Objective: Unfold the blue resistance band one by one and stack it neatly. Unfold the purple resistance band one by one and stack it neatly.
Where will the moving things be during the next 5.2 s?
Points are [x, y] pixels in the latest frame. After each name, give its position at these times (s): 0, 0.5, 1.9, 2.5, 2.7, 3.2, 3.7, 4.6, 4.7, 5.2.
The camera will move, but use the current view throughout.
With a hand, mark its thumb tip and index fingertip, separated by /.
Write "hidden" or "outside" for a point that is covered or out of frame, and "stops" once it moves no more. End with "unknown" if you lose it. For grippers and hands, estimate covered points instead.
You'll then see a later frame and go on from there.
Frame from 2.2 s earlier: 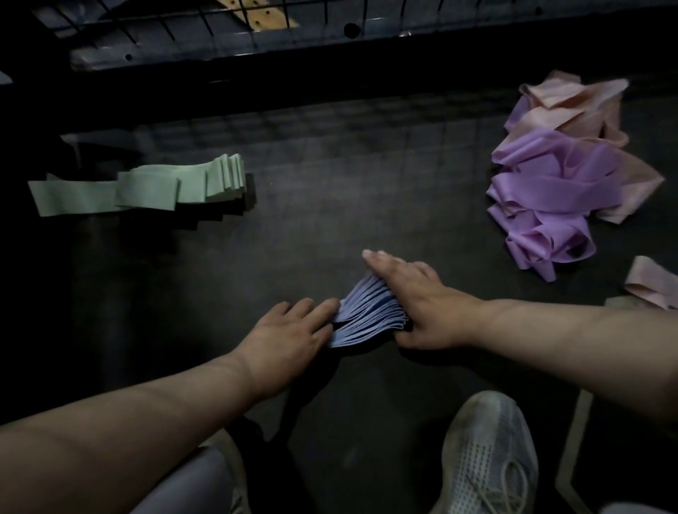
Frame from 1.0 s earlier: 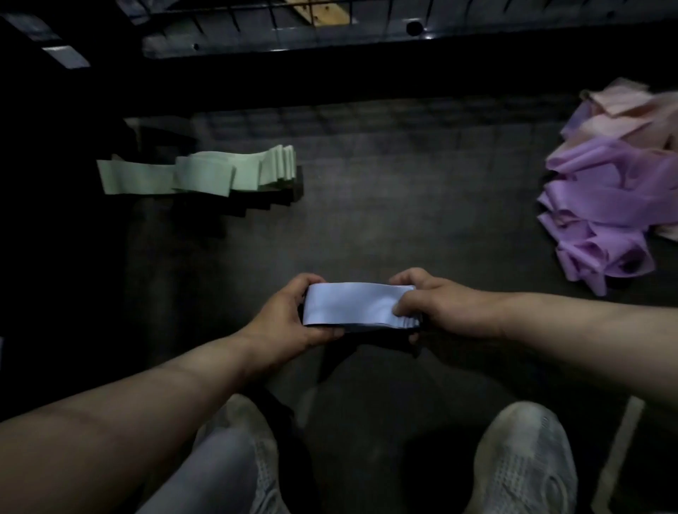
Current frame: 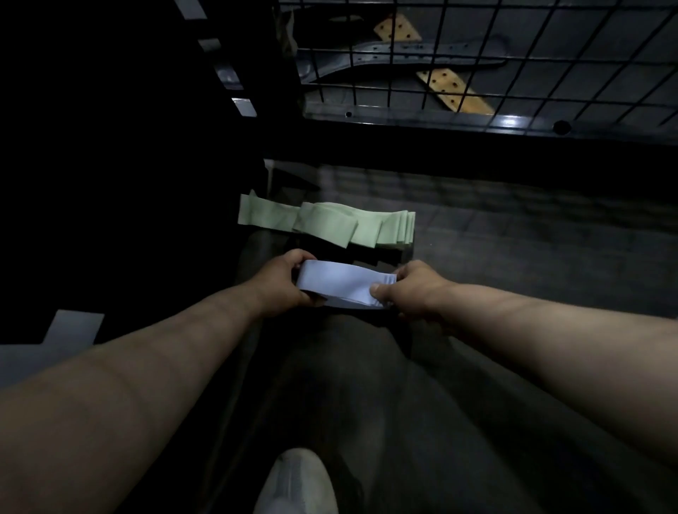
stack of blue resistance bands: [345, 284] [347, 289] [348, 285] [354, 289] [365, 289] [365, 290] [348, 288] [344, 288] [347, 288] [303, 277]
left hand: [320, 304]/[316, 265] [326, 287]/[300, 256] [322, 273]/[300, 260] [345, 317]/[335, 265] [353, 314]/[359, 264] [360, 309]/[360, 269] [314, 273]/[307, 263] [327, 276]/[303, 251] [335, 277]/[316, 253] [518, 398]/[530, 372]
right hand: [368, 285]/[387, 288] [371, 292]/[390, 278] [386, 286]/[392, 268] [382, 292]/[386, 266] [378, 295]/[385, 268] [376, 295]/[374, 283] [380, 291]/[378, 285] [378, 298]/[394, 266] [395, 314]/[415, 285] [623, 379]/[627, 351]

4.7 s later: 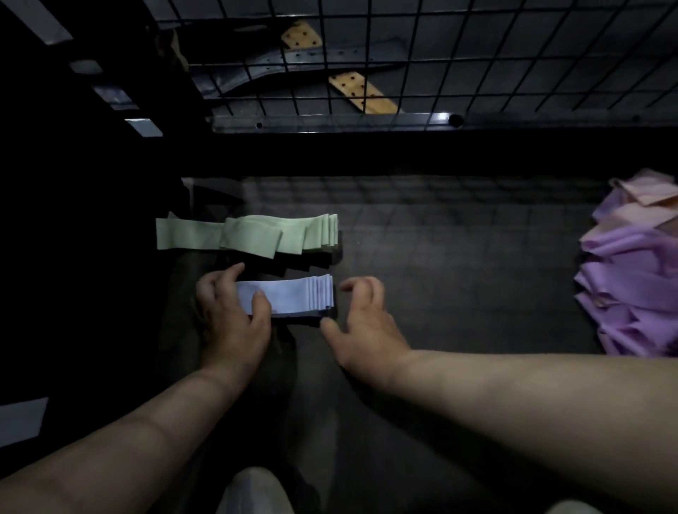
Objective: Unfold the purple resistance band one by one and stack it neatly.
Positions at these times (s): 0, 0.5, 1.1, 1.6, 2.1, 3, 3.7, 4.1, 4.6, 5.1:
stack of blue resistance bands: [286, 297] [246, 299] stops
purple resistance band: [636, 282] [636, 282] [620, 288] [608, 309] [545, 296] [509, 323] [511, 328] [508, 370] [536, 352] outside
left hand: [258, 291]/[239, 269] [435, 377]/[445, 351] [570, 314]/[574, 301] [598, 304]/[610, 297] [572, 280]/[576, 280] [495, 324]/[498, 292] [503, 345]/[488, 350] [511, 408]/[564, 367] [534, 406]/[526, 403] unknown
right hand: [322, 318]/[341, 286] [532, 340]/[534, 315] [633, 300]/[634, 287] [663, 293]/[644, 288] [583, 333]/[578, 297] [531, 385]/[532, 370] [510, 311]/[499, 305] [498, 339]/[502, 327] [638, 297]/[664, 313] unknown

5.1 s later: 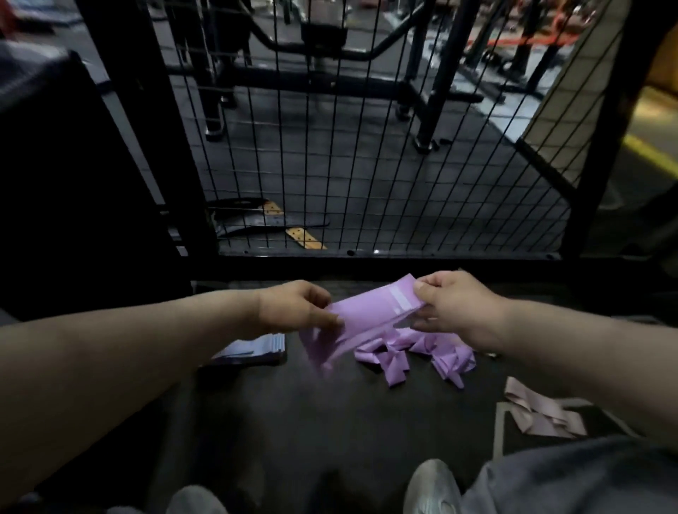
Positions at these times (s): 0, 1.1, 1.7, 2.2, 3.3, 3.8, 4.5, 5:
purple resistance band: [360, 318] [343, 381] [353, 409] [343, 411] [352, 384] stops
purple resistance band: [392, 364] [392, 364] [392, 364] [391, 362] [367, 375] [342, 398] [360, 407] [342, 423]
left hand: [342, 327]/[333, 331] [291, 369]/[285, 373] [299, 415]/[295, 410] [287, 408]/[277, 405] [335, 408]/[342, 403] [348, 421]/[360, 371] [346, 422]/[348, 421] [316, 416]/[304, 417]
right hand: [412, 284]/[408, 292] [407, 391]/[406, 389] [413, 407]/[415, 405] [394, 366]/[397, 369] [396, 341]/[401, 334] [348, 389]/[346, 381] [388, 385]/[386, 385] [406, 422]/[404, 420]

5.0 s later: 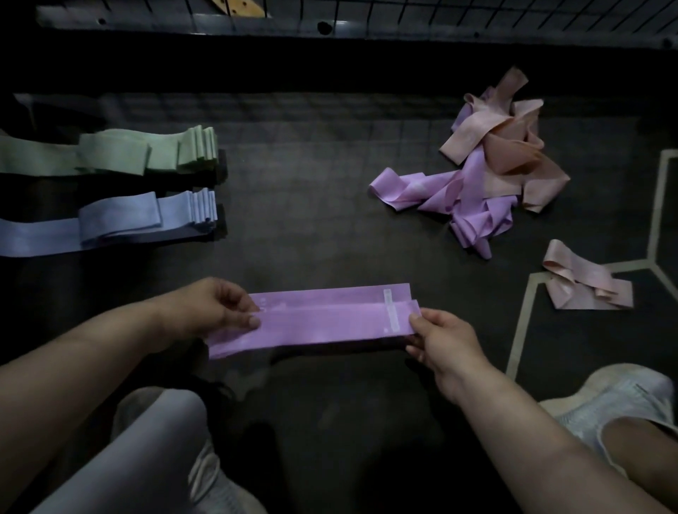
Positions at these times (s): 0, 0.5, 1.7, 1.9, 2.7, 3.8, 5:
purple resistance band: [318, 326] [320, 304] [319, 306] [320, 305] [324, 295] [323, 282] [323, 282]
purple resistance band: [413, 190] [413, 190] [413, 190] [413, 190] [413, 190] [409, 191] [371, 190]
left hand: [271, 330]/[256, 323] [242, 306]/[235, 295] [239, 301]/[228, 295] [236, 297]/[225, 292] [238, 291]/[235, 295] [242, 279]/[232, 263] [304, 235]/[313, 228]
right hand: [412, 315]/[409, 311] [405, 298]/[403, 302] [406, 296]/[410, 295] [408, 294]/[411, 296] [411, 286]/[414, 285] [407, 216]/[392, 184] [439, 88]/[421, 66]

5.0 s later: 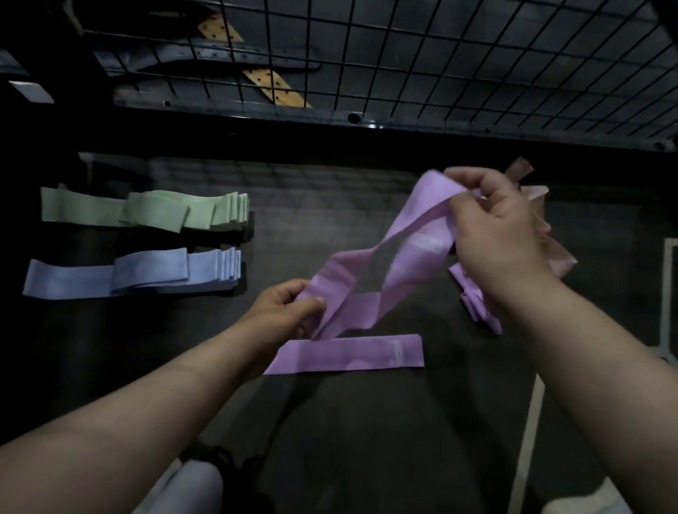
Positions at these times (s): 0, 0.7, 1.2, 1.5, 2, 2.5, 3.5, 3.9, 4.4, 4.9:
purple resistance band: [387, 260] [359, 288] [362, 261] [361, 259] [362, 266] [360, 264] [360, 269] [358, 278] [371, 273] [350, 301]
left hand: [323, 304]/[332, 298] [272, 274]/[289, 279] [316, 286]/[286, 248] [348, 300]/[354, 278] [351, 276]/[364, 266] [351, 281]/[364, 240] [349, 264]/[376, 222] [379, 264]/[379, 251] [380, 285]/[381, 265] [286, 344]/[281, 329]
right hand: [458, 193]/[442, 174] [448, 245]/[431, 249] [411, 245]/[387, 231] [386, 255]/[366, 238] [386, 252]/[379, 239] [397, 244]/[397, 225] [392, 259]/[373, 253] [390, 219]/[382, 229] [391, 224]/[388, 227] [437, 249]/[430, 250]

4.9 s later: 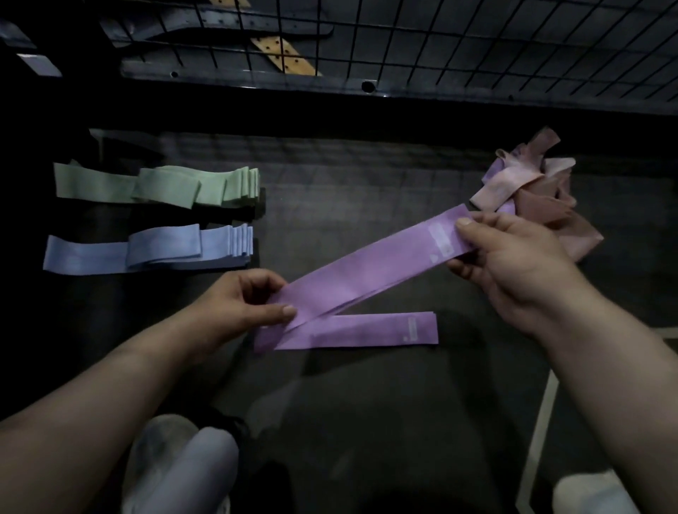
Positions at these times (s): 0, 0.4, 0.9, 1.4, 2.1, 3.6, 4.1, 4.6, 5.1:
purple resistance band: [366, 273] [348, 315] [348, 330] [346, 330] [345, 330] [362, 330] stops
purple resistance band: [505, 226] [505, 226] [505, 226] [505, 226] [505, 226] [570, 217] [561, 159] [388, 230] [407, 151]
pink resistance band: hidden [530, 240] [530, 240] [530, 240] [530, 240] [531, 228] [510, 230] [410, 255] [380, 271]
left hand: [300, 317]/[295, 303] [276, 324]/[269, 313] [270, 325]/[266, 312] [271, 327]/[267, 314] [261, 330]/[261, 318] [332, 303]/[333, 277] [351, 283]/[359, 258] [392, 229]/[399, 194] [377, 253]/[378, 246]
right hand: [457, 220]/[449, 222] [441, 299]/[441, 298] [436, 326]/[434, 324] [431, 326]/[436, 327] [434, 320]/[436, 320] [577, 224]/[604, 216] [583, 125]/[609, 94] [407, 222]/[400, 192] [473, 118]/[471, 63]

